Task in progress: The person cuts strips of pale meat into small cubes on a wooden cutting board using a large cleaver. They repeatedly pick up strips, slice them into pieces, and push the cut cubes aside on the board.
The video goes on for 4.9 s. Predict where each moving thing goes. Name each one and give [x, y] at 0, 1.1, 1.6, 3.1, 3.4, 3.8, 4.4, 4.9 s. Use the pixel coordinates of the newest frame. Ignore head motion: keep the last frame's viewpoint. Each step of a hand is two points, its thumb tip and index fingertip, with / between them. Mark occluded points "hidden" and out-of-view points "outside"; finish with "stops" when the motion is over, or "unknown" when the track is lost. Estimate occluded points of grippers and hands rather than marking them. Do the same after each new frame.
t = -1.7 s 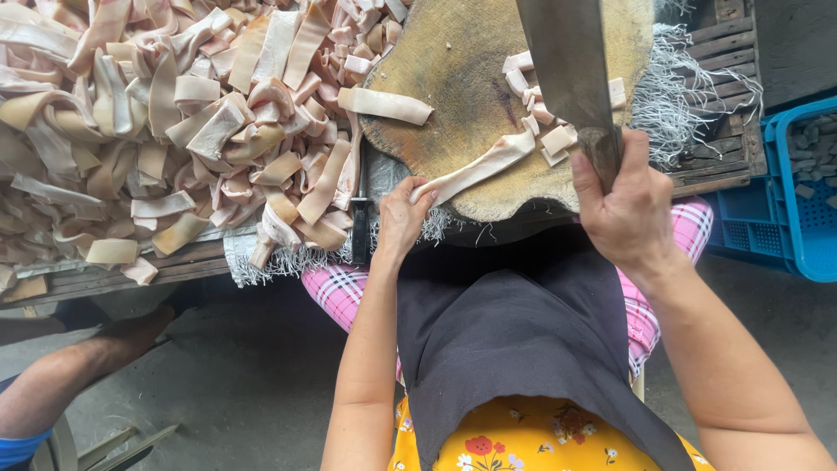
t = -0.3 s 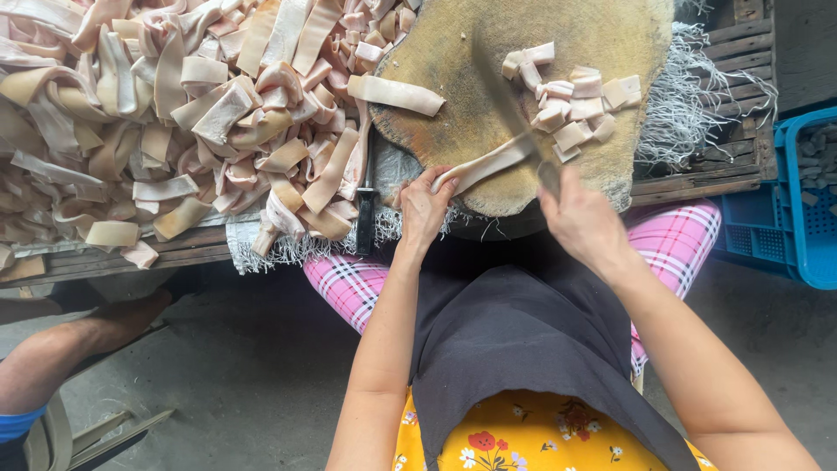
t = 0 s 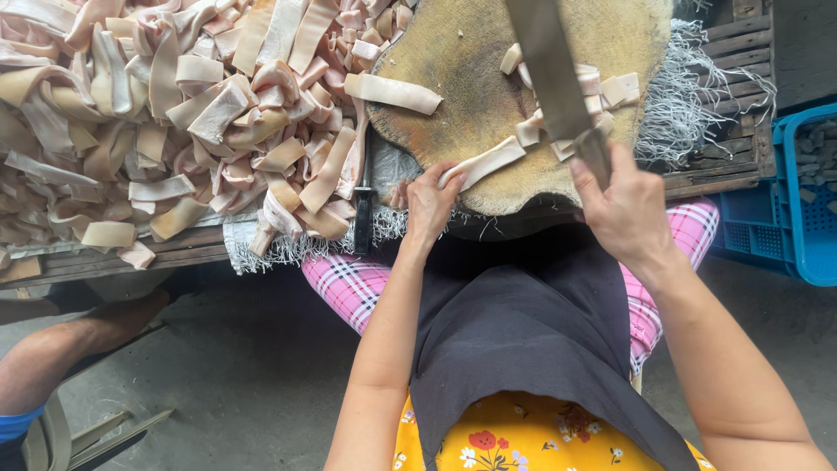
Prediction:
large cleaver: [555, 81] [558, 79] [522, 125] [576, 83] [633, 96] [631, 106] [524, 188] [564, 53]
long pale meat strip: [484, 164] [487, 164] [487, 162] [492, 173] [499, 173] hidden hidden hidden
flat pale meat strip: [394, 93] [394, 93] [394, 93] [394, 93] [394, 93] [394, 93] [397, 90] [345, 24]
pile of meat cubes: [582, 101] [582, 101] [582, 101] [582, 101] [582, 101] [582, 101] [582, 101] [613, 40]
left hand: [463, 175]/[457, 163] [470, 172]/[465, 161] [476, 163]/[470, 154] [493, 169]/[486, 145] [505, 142]/[501, 139] [485, 115]/[493, 116] [440, 111]/[430, 87] [341, 25]/[340, 22]
right hand: [577, 166]/[596, 150] [576, 161]/[597, 145] [555, 195]/[575, 190] [584, 170]/[594, 178] [618, 187]/[635, 187] [615, 193]/[638, 189] [569, 259]/[580, 243] [589, 134]/[611, 117]

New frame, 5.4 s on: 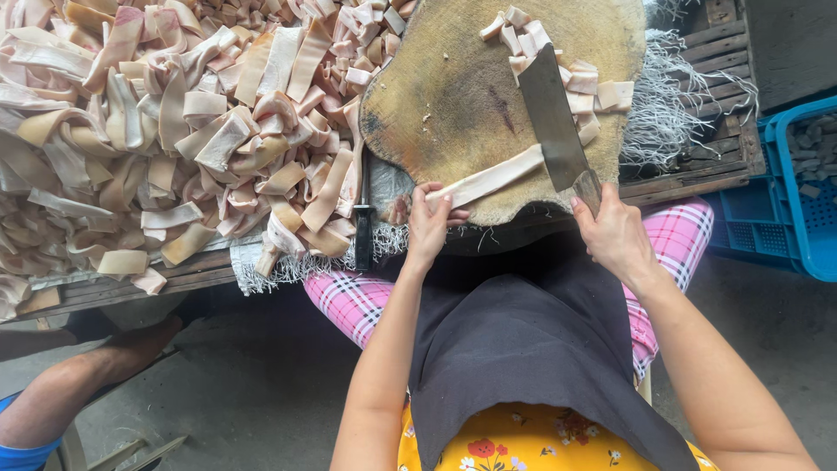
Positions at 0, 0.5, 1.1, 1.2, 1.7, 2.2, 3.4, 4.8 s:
large cleaver: [555, 128] [515, 103] [499, 128] [506, 141] [495, 145] [521, 92] [469, 128] [549, 128]
flat pale meat strip: [487, 179] [483, 185] [478, 184] [470, 188] [471, 188] [483, 181] [480, 181] hidden
tan-skinned meat strip: [328, 190] [328, 190] [328, 190] [328, 190] [328, 190] [328, 190] [328, 190] [328, 154]
left hand: [447, 191]/[442, 180] [433, 206]/[428, 198] [447, 199]/[440, 193] [444, 200]/[438, 194] [450, 194]/[445, 188] [459, 189]/[457, 185] [467, 181]/[464, 178] [344, 189]/[339, 168]
right hand: [574, 200]/[594, 199] [540, 201]/[563, 191] [532, 200]/[556, 190] [540, 204]/[563, 196] [525, 209]/[546, 198] [540, 191]/[560, 174] [509, 215]/[530, 205] [566, 202]/[593, 197]

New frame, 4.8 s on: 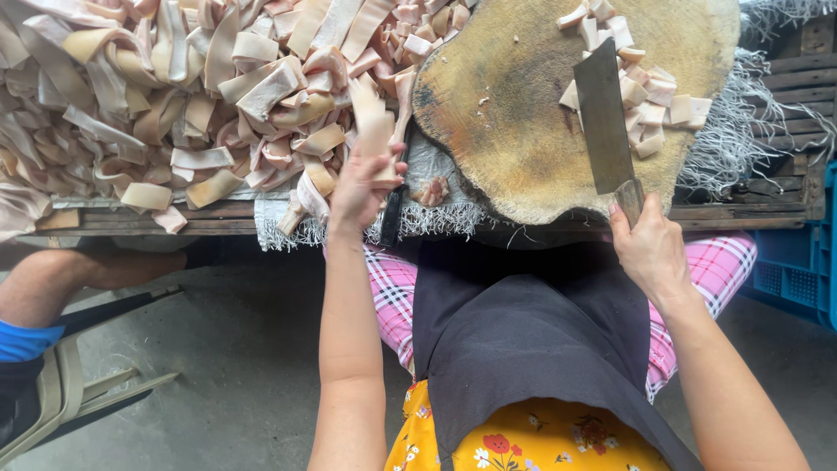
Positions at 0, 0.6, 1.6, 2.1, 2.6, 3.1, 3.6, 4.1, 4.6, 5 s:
large cleaver: [607, 128] [602, 124] [587, 87] [631, 86] [582, 101] [556, 140] [530, 156] [549, 101] [527, 110] [636, 90]
tan-skinned meat strip: [373, 124] [523, 175] [519, 180] [523, 179] [512, 185] [518, 178] [516, 184] [524, 175] [516, 178] [532, 146]
left hand: [383, 162]/[381, 140] [497, 205]/[484, 169] [491, 187]/[486, 178] [498, 183]/[495, 175] [497, 186]/[492, 181] [505, 177]/[501, 168] [508, 170]/[501, 165] [499, 169]/[495, 154] [519, 175]/[510, 163] [524, 164]/[523, 138]
right hand: [613, 207]/[640, 205] [610, 203]/[635, 197] [596, 193]/[616, 185] [627, 177]/[647, 177] [599, 191]/[620, 188] [583, 213]/[604, 210] [562, 223]/[583, 212] [567, 213]/[587, 200] [556, 178]/[568, 184] [632, 170]/[638, 180]

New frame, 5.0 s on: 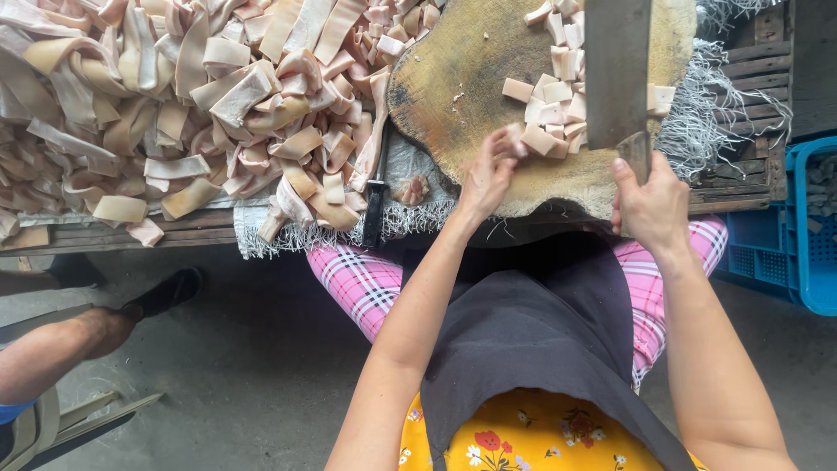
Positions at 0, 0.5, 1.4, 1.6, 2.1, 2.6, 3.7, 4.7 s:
large cleaver: [617, 81] [524, 163] [573, 127] [571, 127] [561, 83] [551, 88] [547, 119] [611, 74]
pink meat strip: [375, 131] [377, 128] [423, 127] [510, 166] [491, 170] [485, 176] [490, 179] [527, 163]
pile of meat cubes: [562, 94] [562, 94] [602, 77] [605, 91] stops
left hand: [510, 157]/[508, 132] [360, 172]/[349, 158] [415, 144]/[420, 155] [478, 173]/[470, 183] [457, 181]/[450, 179] [461, 183]/[457, 177] [483, 180]/[476, 174] [510, 169]/[505, 153]
right hand: [615, 161]/[621, 171] [563, 228]/[582, 220] [584, 201]/[603, 206] [582, 201]/[601, 205] [575, 185]/[598, 181] [577, 179]/[595, 173] [574, 194]/[595, 188] [616, 160]/[634, 160]

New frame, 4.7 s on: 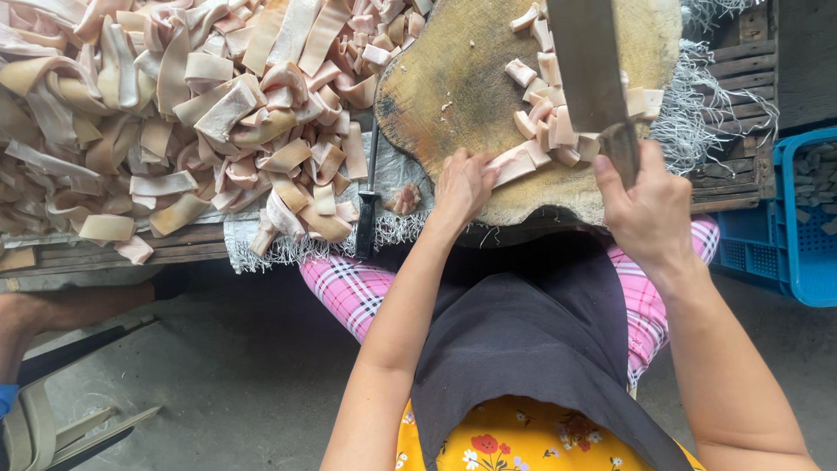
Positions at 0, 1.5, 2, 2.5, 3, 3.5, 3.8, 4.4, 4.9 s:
large cleaver: [591, 72] [502, 95] [563, 83] [538, 85] [485, 145] [569, 75] [701, 76] outside [536, 114]
pink meat strip: [513, 164] [499, 166] [496, 169] [490, 172] [487, 169] [476, 169] hidden hidden hidden
pile of meat cubes: [552, 94] [552, 94] [552, 94] [552, 94] [552, 94] [552, 94] [607, 70] outside [534, 17]
left hand: [497, 169]/[491, 154] [481, 176]/[468, 172] [484, 169]/[476, 163] [482, 171]/[474, 157] [486, 178]/[476, 163] [491, 178]/[465, 149] [564, 176]/[516, 106] [528, 15]/outside [301, 133]/[292, 113]
right hand: [600, 158]/[618, 157] [534, 195]/[556, 179] [568, 175]/[589, 166] [564, 176]/[583, 163] [518, 216]/[539, 208] [578, 156]/[595, 146] [666, 171]/[692, 176] [611, 48]/[624, 51] [573, 199]/[588, 182]

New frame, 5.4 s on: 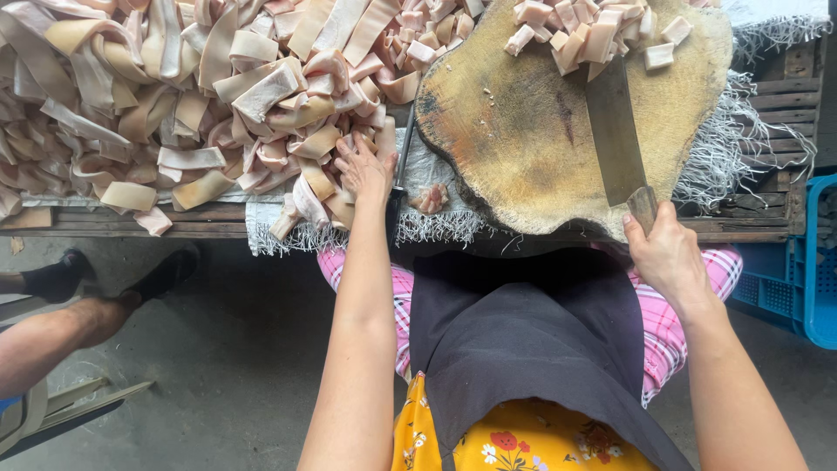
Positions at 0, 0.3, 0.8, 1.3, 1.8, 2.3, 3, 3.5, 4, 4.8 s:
large cleaver: [617, 137] [612, 136] [620, 128] [625, 127] [619, 128] [650, 140] [665, 132] [653, 111] [623, 133] [669, 109]
thick pink meat strip: hidden hidden [359, 112] [485, 112] [494, 109] [581, 207] [567, 176] [554, 179] [544, 183] [559, 176]
short flat meat piece: [386, 139] [385, 130] [384, 111] [525, 127] stops
left hand: [394, 157]/[357, 132] [393, 145]/[358, 133] [371, 134]/[358, 121] [459, 122]/[430, 86] [477, 128]/[470, 114] [537, 205]/[550, 196] [525, 181]/[524, 169] [512, 184]/[504, 177] [511, 181]/[504, 173] [532, 182]/[528, 172]
right hand: [627, 216]/[657, 209] [619, 215]/[649, 213] [627, 208]/[652, 211] [629, 208]/[651, 212] [624, 208]/[651, 205] [651, 221]/[676, 218] [656, 215]/[672, 219] [658, 217]/[680, 205] [641, 212]/[655, 216] [653, 208]/[671, 201]

